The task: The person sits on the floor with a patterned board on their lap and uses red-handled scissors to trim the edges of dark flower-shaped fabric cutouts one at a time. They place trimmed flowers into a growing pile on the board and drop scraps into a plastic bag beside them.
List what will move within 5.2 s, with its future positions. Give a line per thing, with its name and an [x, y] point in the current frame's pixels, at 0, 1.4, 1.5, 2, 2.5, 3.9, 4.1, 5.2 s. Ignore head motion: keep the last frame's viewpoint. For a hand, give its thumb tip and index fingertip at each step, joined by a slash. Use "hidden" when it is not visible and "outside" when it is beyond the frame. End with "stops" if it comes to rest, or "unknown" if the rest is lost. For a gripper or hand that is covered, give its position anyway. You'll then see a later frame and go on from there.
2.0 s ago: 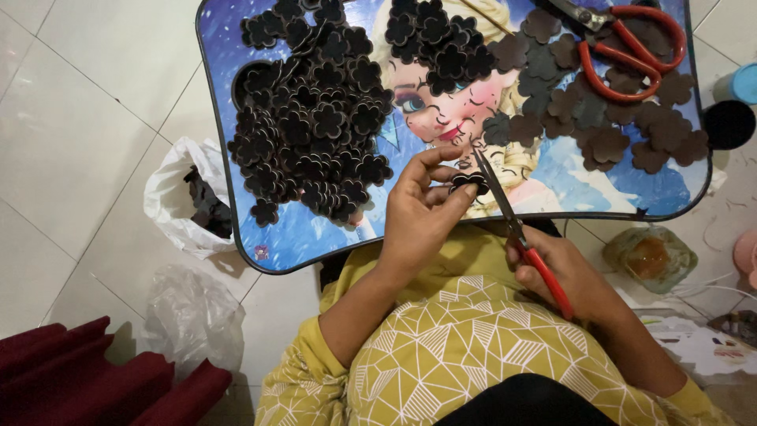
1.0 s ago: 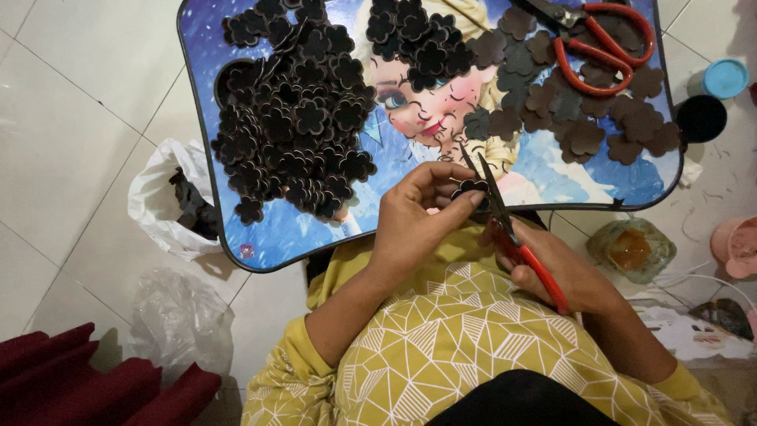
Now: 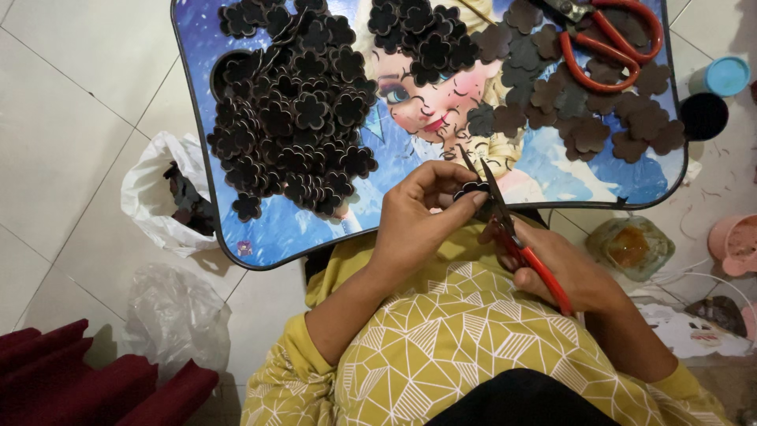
left hand: [479, 200]/[471, 181] [478, 196]/[476, 180] [480, 195]/[476, 179] [482, 196]/[479, 178] [482, 196]/[479, 179] [478, 197]/[468, 162] [481, 196]/[469, 168] [475, 196]/[464, 175]
right hand: [515, 275]/[489, 241] [516, 268]/[495, 241] [515, 268]/[495, 244] [520, 263]/[501, 251] [523, 266]/[503, 252] [519, 265]/[503, 252] [526, 270]/[500, 250] [523, 271]/[513, 261]

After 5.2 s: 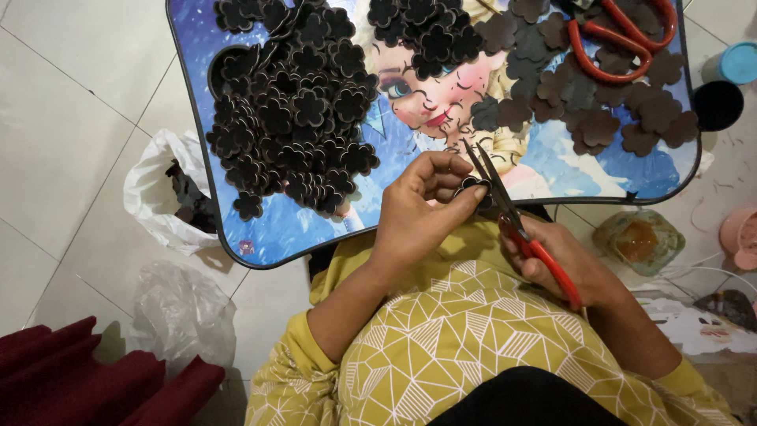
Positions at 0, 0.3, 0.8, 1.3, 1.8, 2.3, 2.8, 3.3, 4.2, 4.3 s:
red-handled scissors: [520, 233] [521, 233] [529, 200] [529, 196] [502, 222] stops
black flower cutout: [475, 192] [474, 192] [435, 162] [427, 160] [455, 173] [459, 175] [454, 172] [453, 171] stops
left hand: [479, 192]/[468, 170] [478, 193]/[465, 170] [434, 167]/[411, 131] [428, 161]/[427, 141] [463, 181]/[448, 144] [467, 184]/[454, 146] [464, 182]/[450, 147] [459, 178]/[445, 144] stops
right hand: [529, 269]/[519, 257] [530, 269]/[520, 258] [532, 226]/[517, 236] [532, 220]/[512, 228] [503, 260]/[483, 232] [505, 255]/[495, 244] [496, 255]/[502, 244] [503, 255]/[488, 233] stops

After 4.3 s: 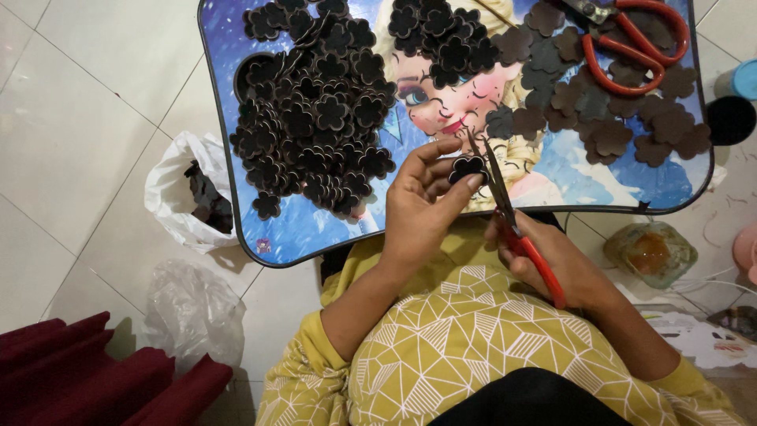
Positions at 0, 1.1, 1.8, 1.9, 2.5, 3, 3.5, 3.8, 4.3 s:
red-handled scissors: [512, 224] [513, 221] [512, 222] [513, 223] [558, 185] [561, 177] stops
black flower cutout: [468, 172] [471, 170] [468, 171] [468, 171] [440, 139] [442, 142] [446, 144] [448, 145] [450, 149]
left hand: [476, 183]/[458, 145] [479, 180]/[463, 150] [476, 180]/[463, 150] [475, 181]/[462, 151] [413, 150]/[423, 128] [401, 148]/[423, 132] [404, 148]/[428, 133] [408, 148]/[433, 132] [428, 152]/[432, 134]
right hand: [511, 263]/[495, 239] [514, 261]/[508, 247] [511, 259]/[509, 249] [509, 260]/[511, 251] [602, 200]/[527, 226] [612, 179]/[537, 222] [610, 180]/[536, 222] [609, 180]/[536, 223] [604, 182]/[535, 223]

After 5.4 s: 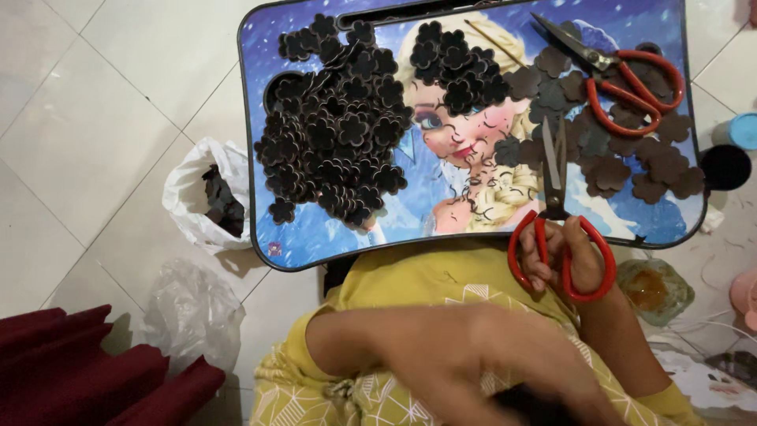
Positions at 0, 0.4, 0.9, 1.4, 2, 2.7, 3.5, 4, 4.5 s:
red-handled scissors: [555, 209] [555, 212] [576, 217] [644, 192] [630, 189] [634, 179] [577, 177] [668, 197] hidden
left hand: outside/[579, 409] outside [592, 386]/[601, 378] [488, 201]/[478, 160] [498, 188]/[469, 134] [440, 88]/[434, 70] [392, 216]/[389, 191] [288, 190]/[274, 175] [245, 178]/[269, 182]
right hand: [581, 216]/[530, 250] [575, 220]/[528, 251] [616, 234]/[545, 259] [682, 211]/[591, 230] [667, 199]/[586, 227] [660, 195]/[589, 222] [571, 205]/[609, 186] [603, 193]/[629, 190] [688, 128]/[672, 148]

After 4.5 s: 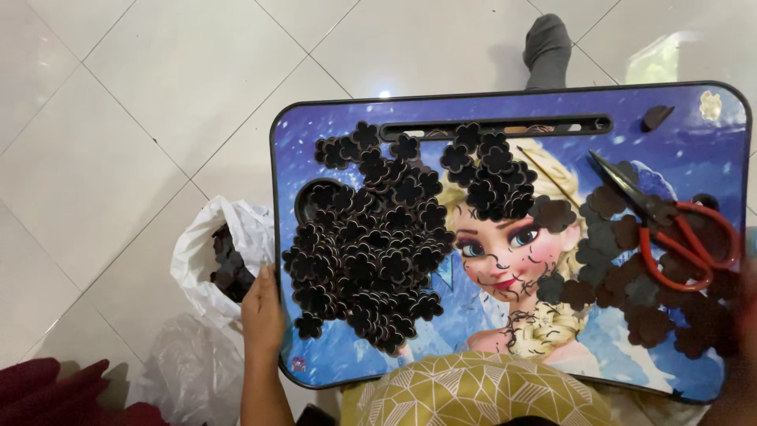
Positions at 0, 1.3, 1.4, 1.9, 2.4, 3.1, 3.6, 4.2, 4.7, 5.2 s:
red-handled scissors: hidden [743, 245] [745, 244] outside [566, 327] [559, 325] [556, 321] [552, 321] [549, 316] [552, 303]
black flower cutout: hidden hidden hidden [510, 120] [540, 296] [539, 296] [540, 296] [536, 295] [529, 291] [514, 272]
left hand: [264, 263]/[286, 258] [450, 130]/[428, 113] [461, 142]/[437, 123] [500, 132]/[487, 121] [536, 295]/[532, 262] [537, 297]/[529, 279] [539, 294]/[530, 277] [533, 293]/[528, 275] [525, 290]/[523, 272] [512, 271]/[508, 249]
right hand: [728, 263]/[706, 270] [709, 261]/[720, 278] [707, 259]/[720, 273] [753, 276]/outside [577, 372]/[531, 321] [575, 375]/[524, 335] [569, 366]/[533, 341] [566, 364]/[537, 343] [561, 365]/[540, 345] [566, 348]/[540, 340]

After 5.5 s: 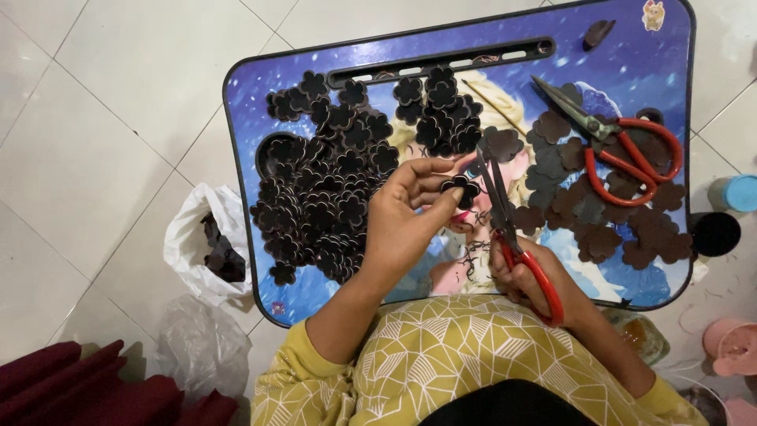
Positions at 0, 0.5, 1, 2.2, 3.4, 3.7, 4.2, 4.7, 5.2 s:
red-handled scissors: [507, 232] [502, 242] [501, 243] [505, 238] [510, 247] [509, 247] [505, 248] stops
black flower cutout: [460, 192] [462, 201] [460, 203] [470, 194] [476, 207] [473, 209] [467, 211] [463, 210] [461, 208]
left hand: [456, 194]/[451, 169] [461, 200]/[459, 178] [459, 202]/[458, 179] [478, 200]/[466, 162] [483, 214]/[470, 164] [482, 217]/[468, 169] [476, 221]/[467, 167] [473, 222]/[462, 162] [466, 217]/[457, 166]
right hand: [520, 269]/[504, 275] [512, 282]/[488, 269] [510, 282]/[502, 276] [515, 274]/[494, 270] [526, 283]/[497, 275] [526, 286]/[499, 277] [523, 289]/[503, 282] [522, 292]/[504, 285] [516, 286]/[505, 286]

